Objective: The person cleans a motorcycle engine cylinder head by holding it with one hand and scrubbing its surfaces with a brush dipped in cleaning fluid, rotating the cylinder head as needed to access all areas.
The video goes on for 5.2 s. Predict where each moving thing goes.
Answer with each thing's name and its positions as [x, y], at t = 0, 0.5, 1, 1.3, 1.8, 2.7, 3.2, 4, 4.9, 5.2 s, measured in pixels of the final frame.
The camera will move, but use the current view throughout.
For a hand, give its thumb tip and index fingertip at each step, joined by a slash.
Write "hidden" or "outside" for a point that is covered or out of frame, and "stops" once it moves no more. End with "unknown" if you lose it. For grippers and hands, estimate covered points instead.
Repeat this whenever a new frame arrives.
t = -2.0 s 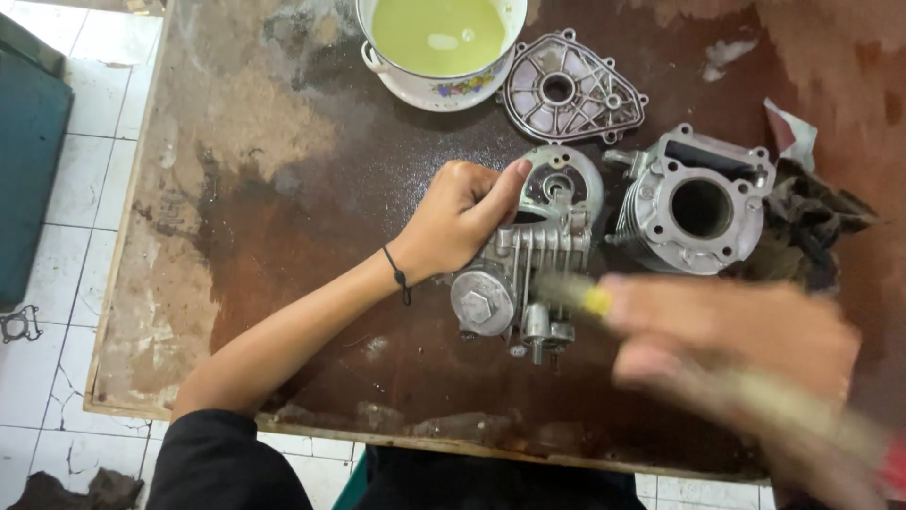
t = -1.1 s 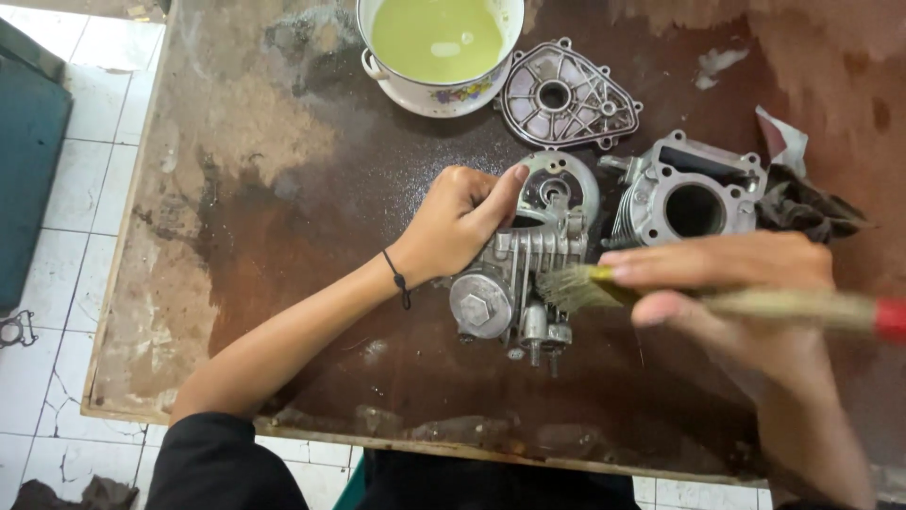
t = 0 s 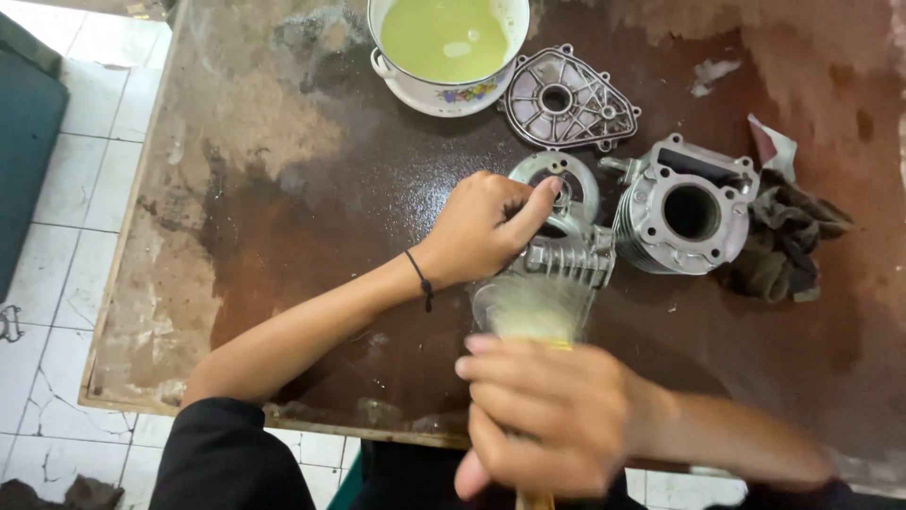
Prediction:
paintbrush with yellow ferrule and red-tipped wooden handle: [535, 390] [468, 400] [454, 430] [448, 423] [465, 379] [570, 403] [537, 308] [505, 192] [691, 264] [685, 345]
finned silver cylinder head with round hex cap: [545, 276] [548, 277] [545, 283] [548, 282] [554, 274] [535, 280] [527, 283] [536, 288] [539, 283] [540, 282]
left hand: [555, 185]/[519, 225] [557, 186]/[523, 225] [562, 184]/[528, 227] [563, 184]/[532, 227] [562, 189]/[535, 227] [535, 187]/[528, 234] [494, 133]/[510, 214] [500, 135]/[547, 149] [501, 128]/[512, 208] [501, 129]/[511, 207]
right hand: [449, 474]/[488, 408] [390, 476]/[449, 430] [384, 479]/[445, 435] [354, 461]/[434, 420] [374, 420]/[457, 385] [557, 441]/[526, 386] [523, 315]/[498, 270] [469, 214]/[481, 187] [688, 281]/[678, 264] [711, 354]/[698, 319]

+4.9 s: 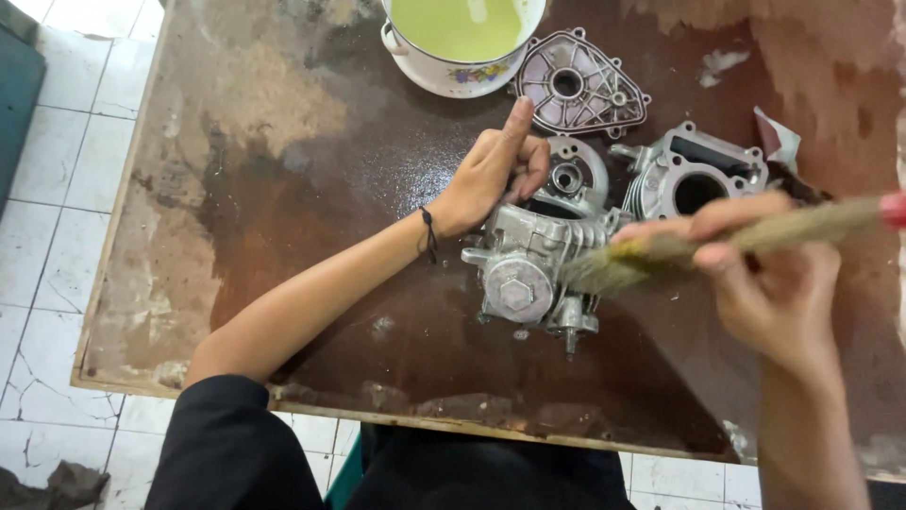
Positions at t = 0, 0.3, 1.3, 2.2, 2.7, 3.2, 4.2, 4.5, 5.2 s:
paintbrush with yellow ferrule and red-tipped wooden handle: [708, 244] [695, 326] [749, 212] [745, 264] [716, 284] [726, 233] [713, 322] [755, 244] [722, 345]
right hand: [705, 260]/[694, 244] [721, 334]/[709, 300] [746, 239]/[742, 200] [762, 269]/[745, 234] [706, 297]/[690, 268] [702, 254]/[699, 219] [734, 318]/[715, 285] [748, 282]/[728, 240] [679, 393]/[661, 363]

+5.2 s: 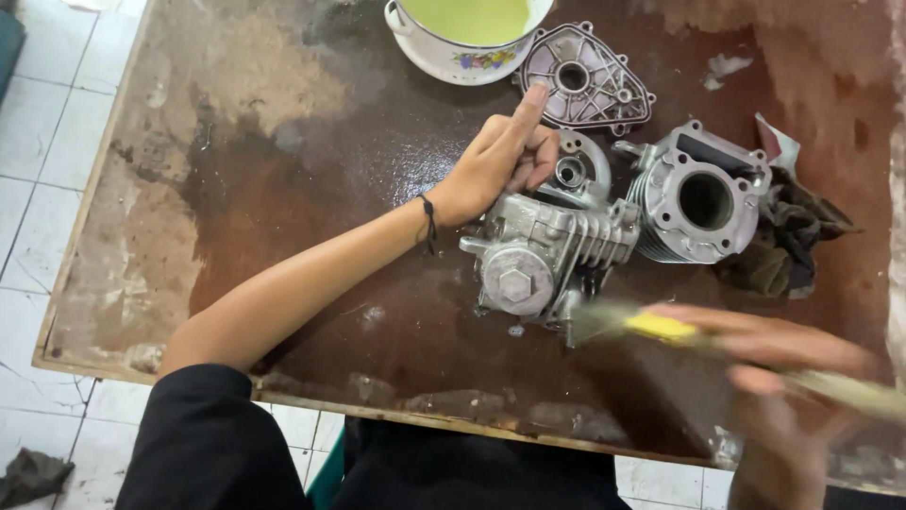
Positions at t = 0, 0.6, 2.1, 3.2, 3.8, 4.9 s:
paintbrush with yellow ferrule and red-tipped wooden handle: [722, 347] [661, 412] [705, 419] [627, 423] [704, 404] [681, 329]
right hand: [678, 394]/[661, 365] [644, 430]/[667, 397] [700, 411]/[692, 390] [609, 443]/[597, 412] [693, 429]/[685, 395] [692, 321]/[684, 313]

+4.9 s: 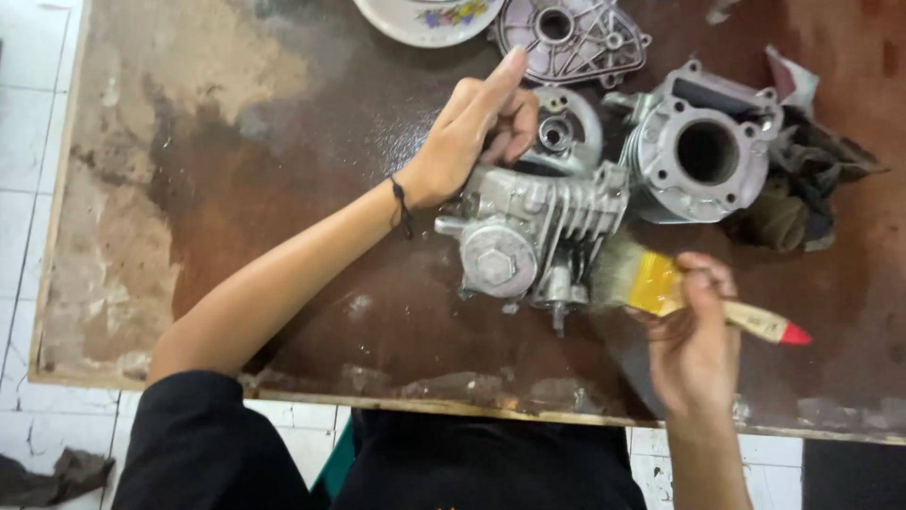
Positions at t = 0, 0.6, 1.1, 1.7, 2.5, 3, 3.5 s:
paintbrush with yellow ferrule and red-tipped wooden handle: [687, 295] [678, 285] [718, 293] [695, 257] [753, 272] [582, 340] [522, 383]
left hand: [509, 55]/[510, 152] [503, 57]/[506, 150] [506, 58]/[507, 150] [504, 57]/[503, 148] [500, 61]/[500, 154] [510, 70]/[501, 158] [516, 73]/[513, 162]
right hand: [699, 285]/[690, 277] [685, 266]/[674, 252] [727, 267]/[707, 255] [693, 238]/[691, 242] [766, 257]/[765, 286] [541, 334]/[574, 289] [471, 394]/[482, 369]

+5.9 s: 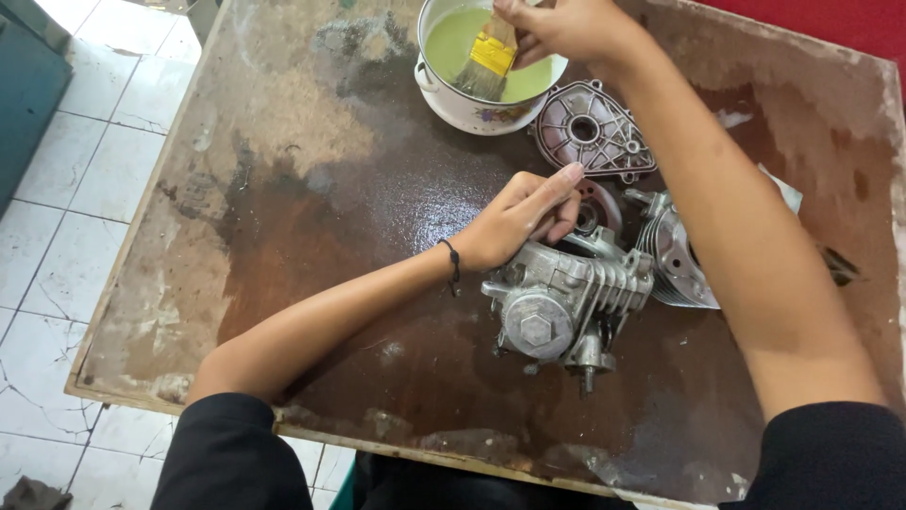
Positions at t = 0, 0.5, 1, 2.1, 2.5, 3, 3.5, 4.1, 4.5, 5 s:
paintbrush with yellow ferrule and red-tipped wooden handle: [500, 35] [510, 22] [521, 7] [722, 300] [603, 411] [679, 392] [699, 458] [743, 328] [707, 386] [676, 461]
finned silver cylinder head with round hex cap: [569, 300] [572, 299] [566, 296] [565, 296] [566, 292] [569, 294] [567, 297] [580, 313] [586, 314] [585, 308]
left hand: [569, 169]/[551, 236] [573, 165]/[555, 234] [561, 164]/[547, 232] [564, 164]/[553, 228] [566, 164]/[550, 230] [569, 162]/[550, 227] [564, 160]/[551, 224] [627, 248]/[605, 231] [581, 387]/[652, 239] [553, 384]/[653, 241]

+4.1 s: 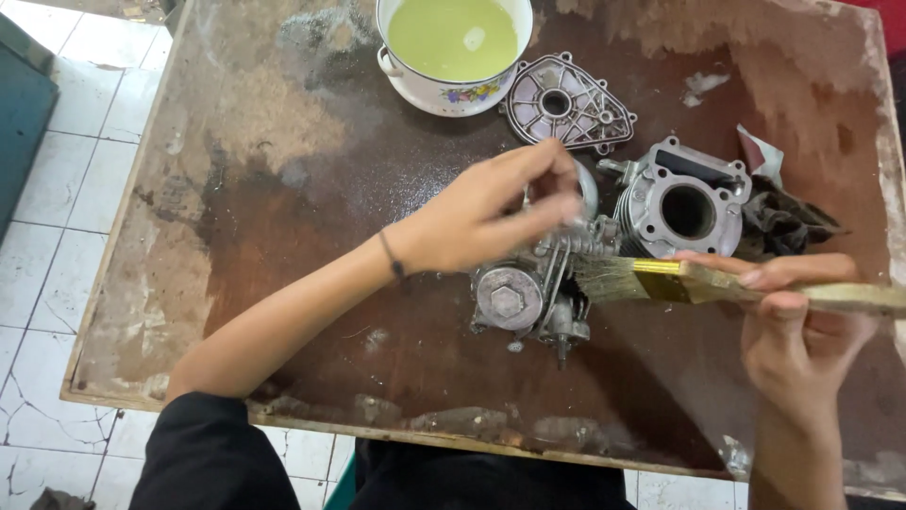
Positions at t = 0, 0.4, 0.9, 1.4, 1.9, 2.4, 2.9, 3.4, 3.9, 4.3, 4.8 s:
paintbrush with yellow ferrule and red-tipped wooden handle: [715, 285] [678, 346] [652, 423] [596, 446] [582, 435] [552, 420] [589, 419] [599, 438] [581, 440] [588, 444] [619, 417]
finned silver cylinder head with round hex cap: [539, 280] [550, 282] [550, 276] [545, 275] [559, 266] [555, 260] [547, 263] [547, 268] [550, 269] [554, 267] [547, 268]
left hand: [576, 210]/[563, 196] [554, 356]/[606, 199] [526, 355]/[609, 202] [495, 337]/[558, 224] [528, 340]/[603, 190] [522, 319]/[584, 205] [544, 256]/[566, 210] [543, 257]/[554, 217] stops
right hand: [780, 298]/[757, 291] [689, 402]/[714, 360] [665, 473]/[656, 434] [599, 483]/[599, 431] [586, 474]/[586, 421] [544, 447]/[548, 411] [575, 456]/[576, 435] [590, 483]/[582, 437] [585, 458]/[588, 424] [585, 482]/[578, 440] [608, 472]/[620, 446]

